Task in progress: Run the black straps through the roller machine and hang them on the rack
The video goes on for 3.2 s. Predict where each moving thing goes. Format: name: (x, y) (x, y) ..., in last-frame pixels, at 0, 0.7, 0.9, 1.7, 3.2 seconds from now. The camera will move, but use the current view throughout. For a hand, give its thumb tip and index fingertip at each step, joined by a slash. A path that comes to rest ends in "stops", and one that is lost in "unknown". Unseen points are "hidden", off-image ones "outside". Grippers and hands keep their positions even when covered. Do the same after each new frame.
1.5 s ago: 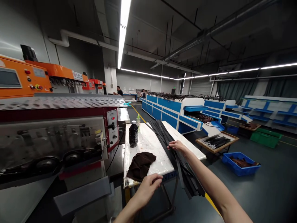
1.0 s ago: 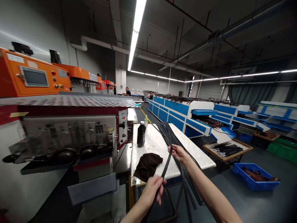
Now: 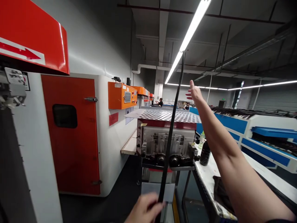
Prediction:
black strap: (171, 131) (166, 129) (171, 105) (169, 114) (171, 131)
left hand: (167, 189)/(159, 200) (170, 110)/(168, 112) (174, 94)/(172, 94) (172, 108)/(172, 110) (152, 204)/(152, 207)
right hand: (193, 80)/(188, 86) (165, 149)/(167, 151) (167, 128)/(171, 131) (166, 125)/(169, 128) (169, 182)/(168, 182)

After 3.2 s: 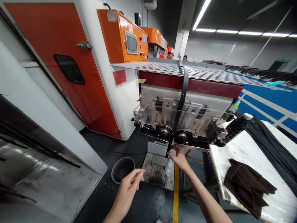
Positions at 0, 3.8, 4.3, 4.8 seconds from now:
black strap: (183, 96) (163, 168) (129, 182) hidden
right hand: (169, 152)/(168, 151) (165, 160)/(166, 161) (120, 206)/(123, 191) unknown

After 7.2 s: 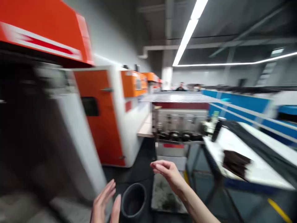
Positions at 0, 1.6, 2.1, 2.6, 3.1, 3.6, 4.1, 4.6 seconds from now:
black strap: hidden (264, 146) (209, 97) (180, 117) (185, 90) (182, 92) (183, 97) (184, 110)
right hand: (160, 165)/(156, 166) (285, 122)/(279, 122) (226, 67)/(215, 70) (184, 119)/(183, 125) (183, 103)/(185, 106) (180, 104)/(183, 106) (182, 109)/(184, 111) (190, 130)/(191, 134)

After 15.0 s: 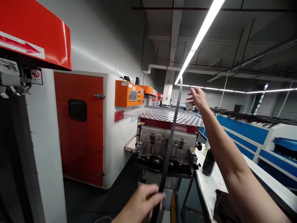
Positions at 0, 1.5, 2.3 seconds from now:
black strap: (171, 138) (167, 113) (171, 126)
left hand: (165, 184)/(164, 194) (171, 107)/(169, 107) (173, 125)/(169, 127)
right hand: (192, 88)/(189, 92) (163, 125)/(166, 129) (172, 145)/(173, 146)

